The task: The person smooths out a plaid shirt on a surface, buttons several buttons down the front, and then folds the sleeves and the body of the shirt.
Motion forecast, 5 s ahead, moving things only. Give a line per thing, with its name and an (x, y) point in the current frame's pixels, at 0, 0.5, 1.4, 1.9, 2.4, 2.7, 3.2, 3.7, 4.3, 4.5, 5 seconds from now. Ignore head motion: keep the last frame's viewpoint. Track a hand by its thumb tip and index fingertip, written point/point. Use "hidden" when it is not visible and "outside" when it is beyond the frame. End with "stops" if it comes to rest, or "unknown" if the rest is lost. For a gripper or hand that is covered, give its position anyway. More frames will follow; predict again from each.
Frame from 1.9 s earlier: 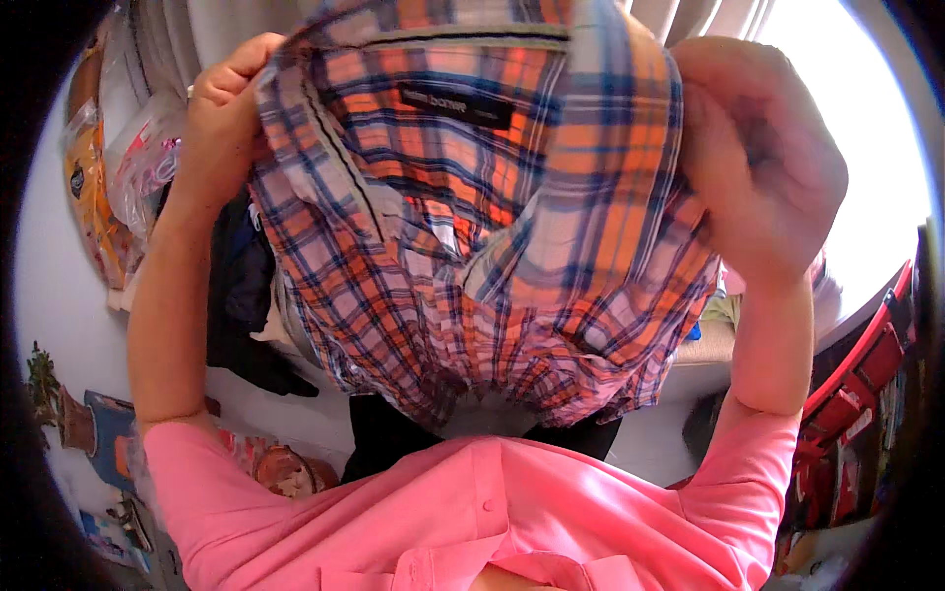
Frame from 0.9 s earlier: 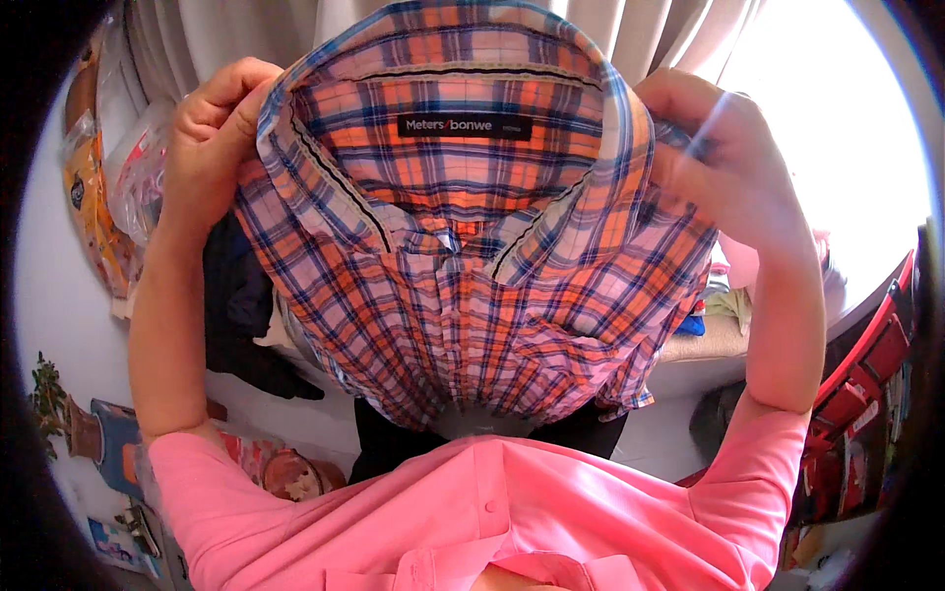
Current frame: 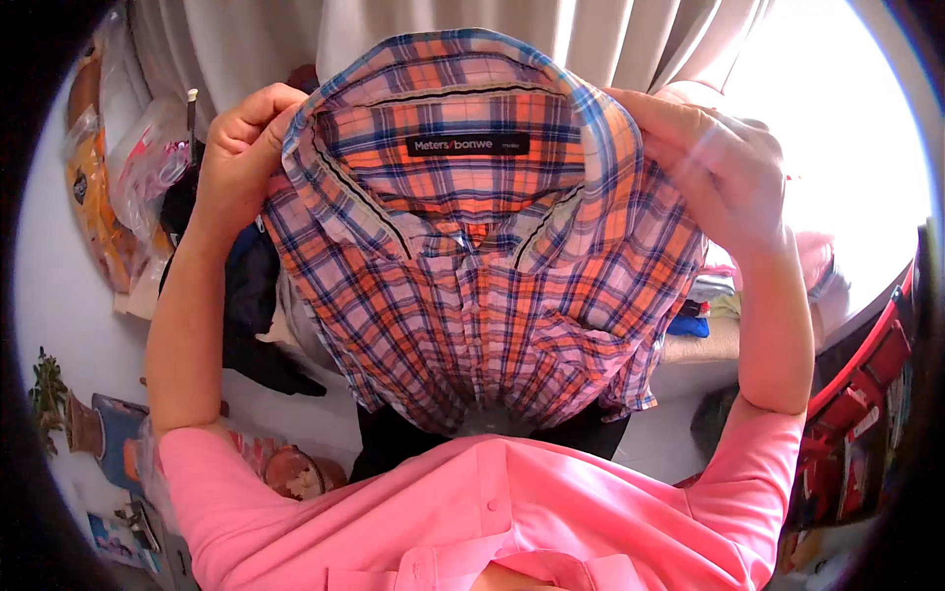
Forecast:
orange and blue plaid shirt: (475, 281) (491, 284) (492, 300) (488, 304) (490, 301) (466, 284) (485, 312) (469, 322) (462, 282) (544, 244) (490, 249)
left hand: (296, 104)/(317, 107) (310, 110)/(320, 115) (285, 165)/(290, 163) (270, 147)/(281, 148) (277, 152)/(286, 151) (267, 124)/(282, 129) (252, 210)/(257, 188) (153, 92)/(168, 56) (391, 8)/outside (480, 20)/(523, 6) outside
right hand: (652, 132)/(623, 98) (674, 105)/(674, 89) (652, 227)/(654, 202) (645, 200)/(640, 154) (648, 191)/(647, 165) (650, 122)/(640, 111) (657, 104)/(643, 99) (748, 3)/outside outside outside outside

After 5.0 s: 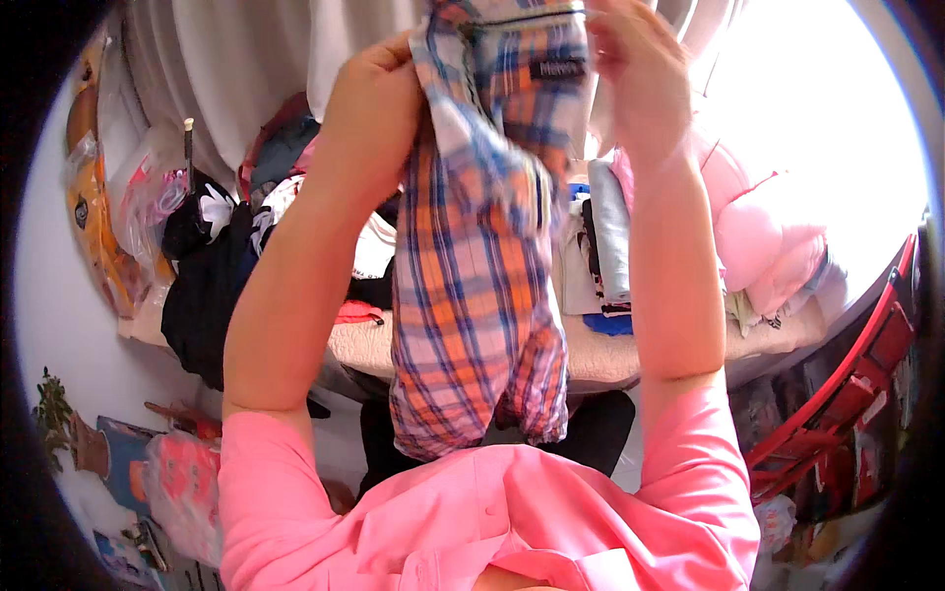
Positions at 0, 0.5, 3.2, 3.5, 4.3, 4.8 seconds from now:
orange and blue plaid shirt: (480, 244) (479, 259) (353, 260) (388, 247) (413, 319) (434, 314)
left hand: (442, 57)/(462, 53) outside unknown
right hand: outside/(583, 5) (482, 27)/(513, 18) outside (483, 57)/(477, 55) (472, 178)/(479, 171) (690, 376)/(677, 379)

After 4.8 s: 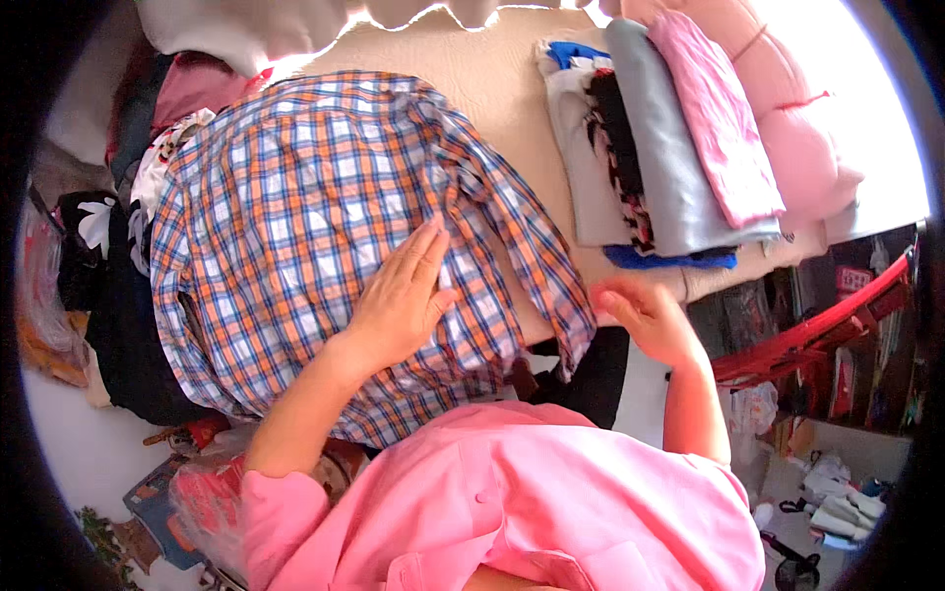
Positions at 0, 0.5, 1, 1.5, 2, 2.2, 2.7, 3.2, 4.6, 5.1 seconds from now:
orange and blue plaid shirt: (332, 244) (342, 284) (335, 333) (332, 271) (355, 243) (357, 230) (365, 229) (359, 257) (318, 398) (357, 425)
left hand: (451, 286)/(444, 226) (425, 275)/(422, 240) (421, 286)/(424, 253) (447, 288)/(440, 265) (389, 93)/(384, 96) (387, 78)/(386, 81) (370, 82)/(370, 79) (376, 66)/(377, 58) (471, 530)/(465, 518) (347, 400)/(328, 343)
right hand: (604, 294)/(594, 291) (583, 368)/(577, 352) (796, 359)/(797, 348) (830, 150)/(828, 154) (857, 199)/(856, 203) (851, 203)/(848, 194) (854, 186)/(850, 197) (886, 193)/(879, 205) (526, 454)/(510, 447) (564, 497)/(556, 480)

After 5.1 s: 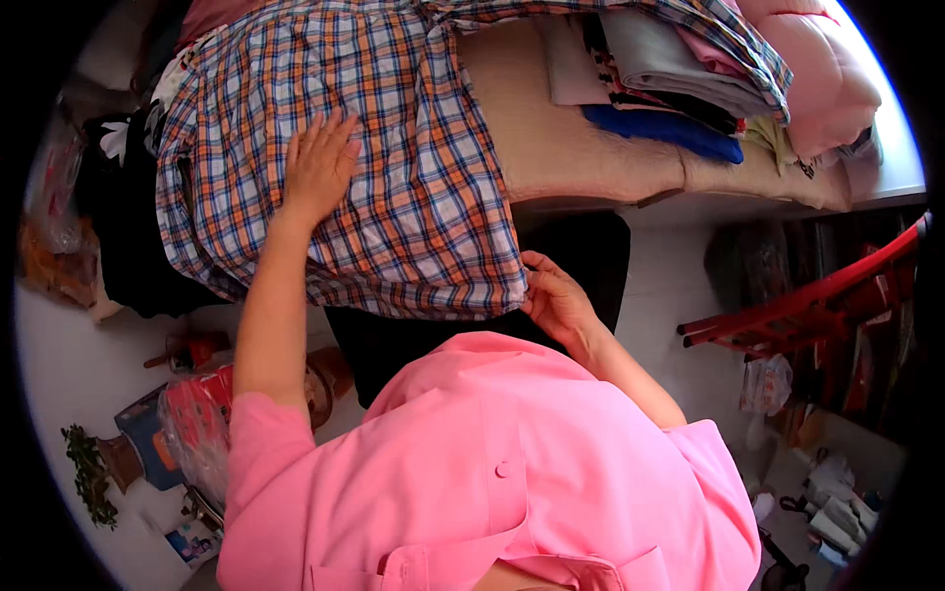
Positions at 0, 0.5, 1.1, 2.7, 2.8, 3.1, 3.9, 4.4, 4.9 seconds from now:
orange and blue plaid shirt: (362, 155) (362, 142) (330, 121) (348, 132) (348, 137) (329, 143) (176, 175) (287, 138) (284, 139)
left hand: (359, 140)/(353, 113) (369, 138)/(354, 105) (474, 55)/(455, 27) (523, 304)/(519, 293) (527, 306)/(522, 294) (516, 284)/(502, 274) (347, 314)/(342, 320) (346, 319)/(350, 313) (372, 320)/(381, 312)
right hand: (529, 267)/(522, 252) (547, 266)/(524, 254) (528, 287)/(526, 299) (778, 54)/(786, 47) (776, 56)/(786, 48) (795, 49)/(790, 54) unknown

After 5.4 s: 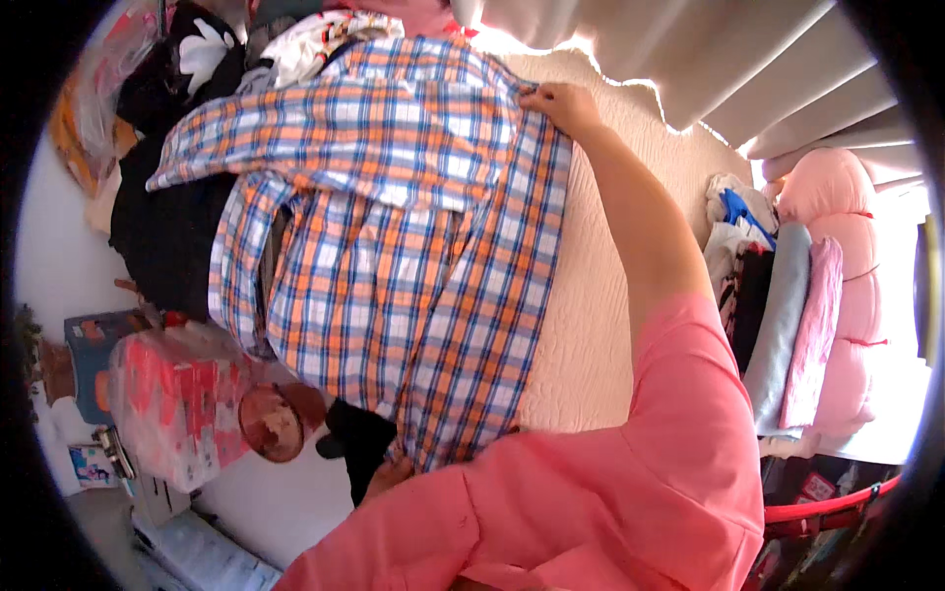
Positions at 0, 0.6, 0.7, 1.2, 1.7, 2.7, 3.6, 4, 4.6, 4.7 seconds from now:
orange and blue plaid shirt: (406, 236) (407, 294) (402, 303) (404, 352) (407, 357) (398, 270) (399, 223) (404, 227) (402, 237) (396, 234)
left hand: (416, 453)/(414, 437) (428, 477)/(435, 448) (425, 469)/(438, 452) (405, 478)/(427, 470) (446, 484)/(451, 473) (280, 249)/(292, 218) (134, 96)/(150, 86) (410, 575)/(478, 535) (443, 490)/(459, 465) (433, 469)/(455, 450)
right hand: (523, 101)/(537, 97) (518, 436)/(513, 427) (498, 450)/(495, 422) (469, 510)/(481, 485) (468, 508)/(470, 511) (473, 487)/(481, 470) (467, 159)/(517, 116) (548, 113)/(518, 117) (520, 97)/(517, 107) (516, 96)/(512, 103)

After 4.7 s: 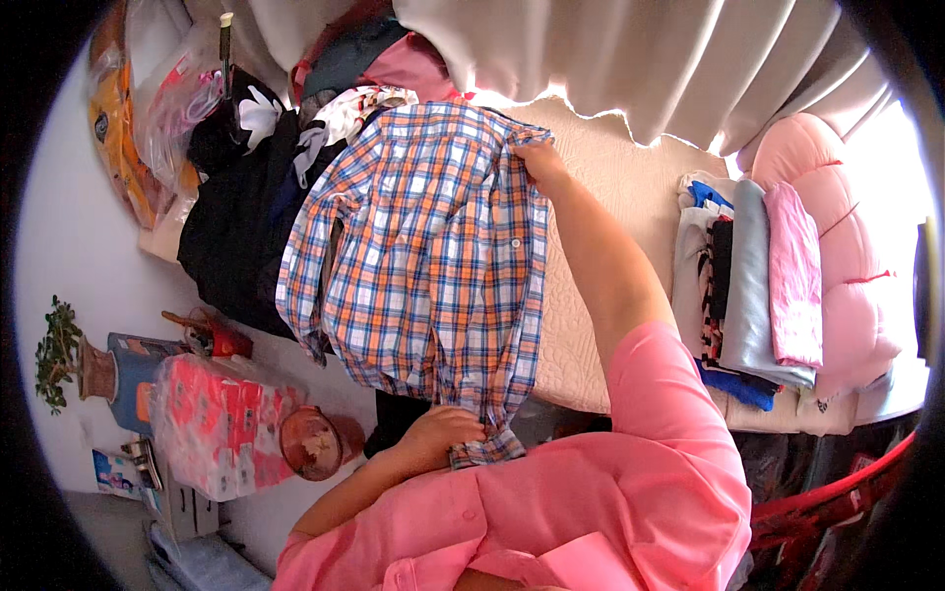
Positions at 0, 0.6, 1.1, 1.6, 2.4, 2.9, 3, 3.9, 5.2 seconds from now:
orange and blue plaid shirt: (428, 251) (424, 253) (440, 255) (433, 244) (436, 278) (439, 276) (440, 279) (435, 256) (433, 236)
left hand: (464, 453)/(483, 433) (450, 410)/(457, 394) (429, 226)/(429, 230) (431, 260)/(416, 251) (432, 287)/(426, 298) (442, 291)/(432, 302) (436, 287)/(427, 307) (437, 275)/(435, 292) (446, 259)/(447, 252)
right hand: (511, 143)/(509, 149) (508, 152)/(506, 157) (519, 147)/(510, 151) (518, 171)/(519, 180) (521, 329)/(550, 288) (487, 396)/(502, 391) (499, 396)/(508, 402) (502, 417)/(505, 416) (521, 139)/(518, 146)

